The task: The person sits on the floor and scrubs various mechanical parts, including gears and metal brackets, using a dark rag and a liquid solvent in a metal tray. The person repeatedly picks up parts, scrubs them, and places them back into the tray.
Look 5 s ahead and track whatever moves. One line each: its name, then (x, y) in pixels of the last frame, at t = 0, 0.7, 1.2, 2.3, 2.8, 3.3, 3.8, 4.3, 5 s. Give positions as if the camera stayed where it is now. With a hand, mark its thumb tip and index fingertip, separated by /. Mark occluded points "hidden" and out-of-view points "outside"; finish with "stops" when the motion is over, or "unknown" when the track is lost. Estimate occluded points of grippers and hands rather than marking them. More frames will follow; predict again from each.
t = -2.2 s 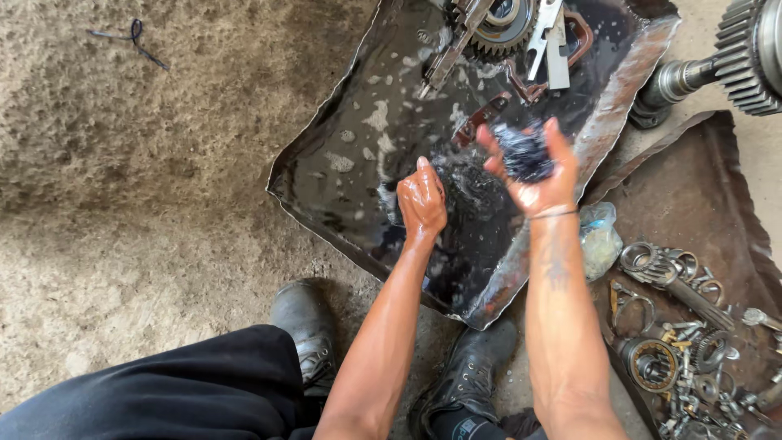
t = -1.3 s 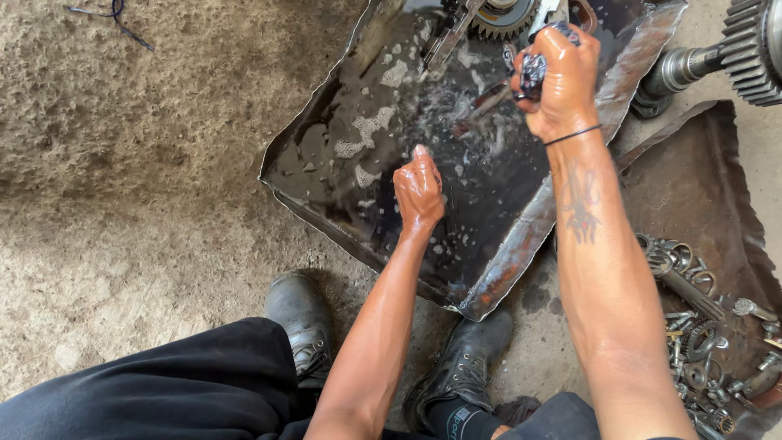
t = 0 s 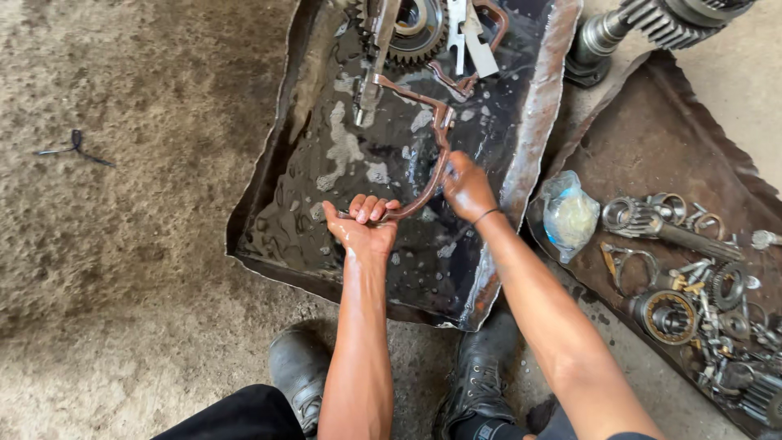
dark wet rag: (452, 175) (457, 134) (460, 144) (444, 174) (403, 121) (397, 144) (394, 129) (393, 81) (419, 75)
curved reddish-brown metal bracket: (433, 183) (438, 194) (432, 155) (393, 142) (390, 173) (401, 163) (394, 157) (408, 160) (410, 158)
left hand: (320, 204)/(353, 218) (327, 207)/(362, 204) (447, 174)/(428, 155) (410, 163)/(405, 156) (432, 177)/(420, 147) (435, 164)/(423, 150) (427, 163)/(414, 146) (430, 162)/(413, 150) (425, 180)/(406, 175)
right hand: (443, 178)/(448, 160) (451, 116)/(448, 124) (475, 122)/(450, 139) (435, 172)/(436, 159) (404, 128)/(403, 95) (398, 144)/(403, 116) (396, 151)/(408, 111) (385, 80)/(396, 78) (422, 48)/(437, 53)

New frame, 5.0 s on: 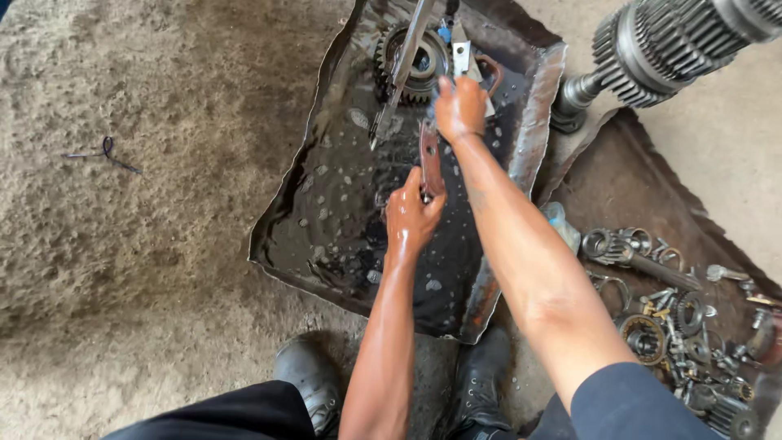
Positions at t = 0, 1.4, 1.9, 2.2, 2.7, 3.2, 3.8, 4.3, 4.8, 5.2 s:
dark wet rag: (437, 100) (407, 134) (413, 119) (420, 125) (407, 113) (441, 206) (405, 187) (369, 218) (348, 212) (364, 204)
curved reddish-brown metal bracket: (431, 169) hidden (380, 200) (393, 187) (417, 163) (389, 156) (364, 174) (366, 171) (356, 175) (356, 174)
left hand: (444, 189)/(427, 184) (432, 179)/(415, 156) (437, 172)/(425, 160) (437, 175)/(426, 162) (434, 182)/(422, 166) (419, 165)/(400, 151) (353, 156)/(357, 168) (370, 165)/(359, 155) (364, 167)/(334, 148) (359, 168)/(352, 157)
right hand: (442, 77)/(454, 83) (395, 130)/(405, 114) (405, 140)/(413, 110) (402, 141)/(410, 112) (399, 88)/(400, 100) (434, 219)/(433, 189) (413, 177)/(409, 189) (364, 198)/(355, 197) (354, 205)/(337, 194) (356, 227)/(349, 199)

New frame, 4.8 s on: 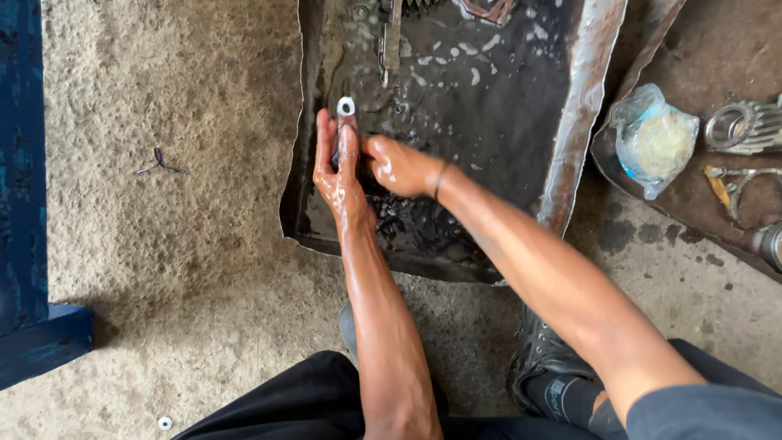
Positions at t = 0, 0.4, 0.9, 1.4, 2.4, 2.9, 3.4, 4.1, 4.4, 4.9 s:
dark wet rag: (369, 171) (372, 164) (391, 160) (440, 146) (386, 171) (384, 181) (378, 175) (473, 109) (433, 150) (447, 103)
curved reddish-brown metal bracket: (347, 139) (348, 137) (347, 144) (363, 148) (361, 178) (363, 185) (374, 183) (408, 171) (409, 161) (410, 171)
left hand: (346, 131)/(320, 115) (344, 131)/(343, 118) (339, 129)/(344, 119) (353, 126)/(363, 123) (305, 148)/(324, 147) (306, 162)/(323, 159) (308, 164)/(327, 158) (335, 180)/(344, 175) (345, 186)/(356, 176) (339, 179)/(359, 171)
right hand: (372, 163)/(355, 154) (364, 193)/(358, 162) (375, 177)/(387, 159) (446, 160)/(434, 133) (409, 182)/(384, 170) (393, 204)/(377, 183) (393, 194)/(376, 174) (458, 141)/(469, 112) (424, 146)/(430, 147) (432, 96)/(447, 94)

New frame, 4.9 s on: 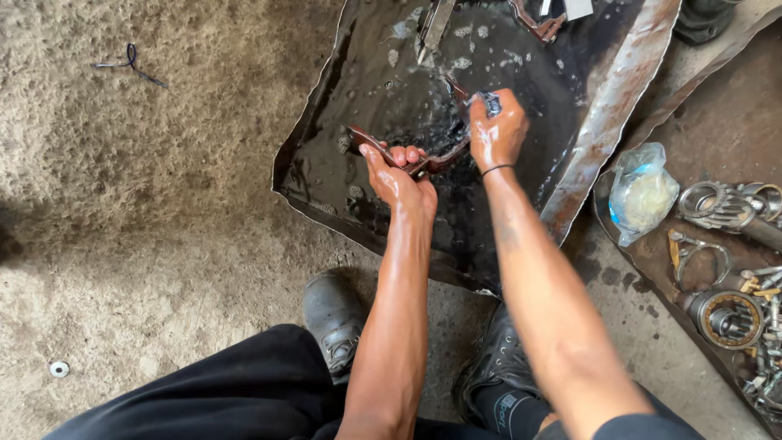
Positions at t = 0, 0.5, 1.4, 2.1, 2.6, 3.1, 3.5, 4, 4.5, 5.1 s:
dark wet rag: (487, 106) (506, 130) (510, 93) (498, 100) (456, 92) (478, 12) hidden hidden hidden hidden
curved reddish-brown metal bracket: (437, 163) (446, 150) (447, 150) (446, 151) (441, 82) (469, 94) (470, 86) (472, 76) (473, 62) (463, 49)
left hand: (358, 151)/(383, 149) (363, 161)/(382, 157) (369, 162)/(385, 158) (378, 141)/(398, 147) (434, 105)/(449, 95) (480, 124)/(477, 124) (471, 110)/(475, 111) (465, 119)/(468, 84) (472, 74)/(480, 110) (456, 67)/(469, 109)
right hand: (476, 95)/(490, 97) (498, 140)/(502, 115) (490, 99)/(517, 75) (471, 85)/(491, 74) (433, 94)/(456, 74) (465, 15)/(466, 13) (426, 66)/(428, 78) (365, 98)/(373, 94) (366, 115)/(374, 102) (367, 117)/(373, 97)

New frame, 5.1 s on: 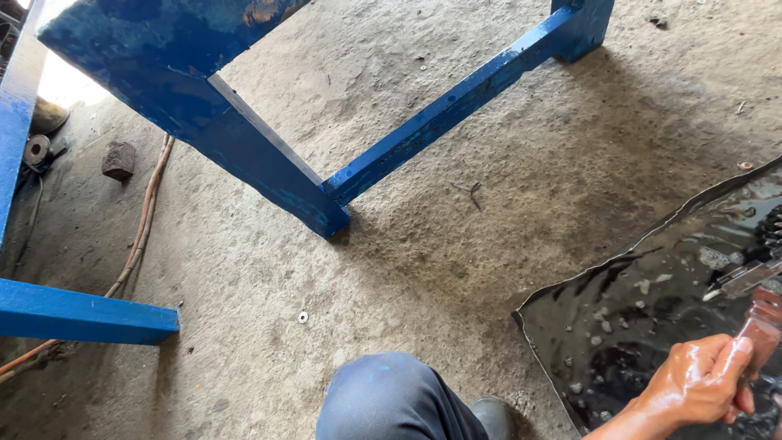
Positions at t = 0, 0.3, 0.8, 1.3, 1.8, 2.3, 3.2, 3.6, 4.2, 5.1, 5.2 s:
dark wet rag: hidden hidden (751, 378) (702, 427) (699, 435) outside (735, 415) (727, 416) outside outside (746, 430)
curved reddish-brown metal bracket: (758, 340) (762, 342) (701, 361) (700, 360) (684, 364) (688, 370) (703, 372) (721, 378) (673, 415) (700, 362) (699, 361)
left hand: (743, 348)/(741, 388) (749, 338)/(760, 363) (692, 361)/(711, 367) (689, 353)/(719, 362) (679, 356)/(700, 349) (688, 354)/(710, 361) (701, 364)/(724, 368) (715, 377)/(738, 383) (692, 382)/(694, 371) (695, 345)/(689, 377) (699, 346)/(691, 377)
right hand: (615, 329)/(627, 319) (722, 354)/(742, 352) (776, 383)/(774, 370) (687, 433)/(710, 418) outside/(684, 426) outside/(774, 429) (743, 409)/(780, 407) (753, 410)/(735, 407) outside (762, 431)/outside (740, 437)/(762, 403)

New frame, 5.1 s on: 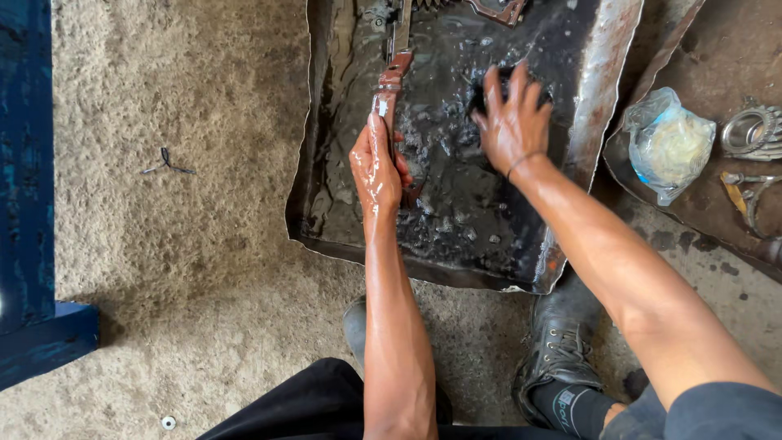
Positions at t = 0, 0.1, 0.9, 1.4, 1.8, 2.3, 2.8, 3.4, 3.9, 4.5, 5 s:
dark wet rag: (503, 93) (476, 127) (465, 124) (475, 112) (437, 90) (417, 23) (440, 78) (459, 122) (461, 125) (393, 162) (425, 21)
curved reddish-brown metal bracket: (391, 122) (389, 122) (400, 109) (402, 104) (407, 118) (410, 115) (402, 109) (401, 107) (399, 106) (407, 76) (401, 117)
left hand: (371, 116)/(401, 139) (374, 114)/(401, 137) (386, 111)/(408, 136) (395, 111)/(411, 136) (408, 124)/(424, 121) (402, 116)/(419, 129) (393, 112)/(408, 143) (393, 113)/(408, 142) (392, 112)/(405, 142) (425, 138)/(418, 110) (399, 122)/(415, 141)
right hand: (480, 119)/(488, 75) (476, 135)/(469, 98) (475, 117)/(465, 81) (486, 95)/(469, 93) (434, 83)/(407, 79) (411, 10)/(409, 26) (479, 107)/(483, 61) (471, 113)/(464, 85) (469, 90)/(459, 101) (368, 145)/(376, 141) (408, 35)/(440, 38)

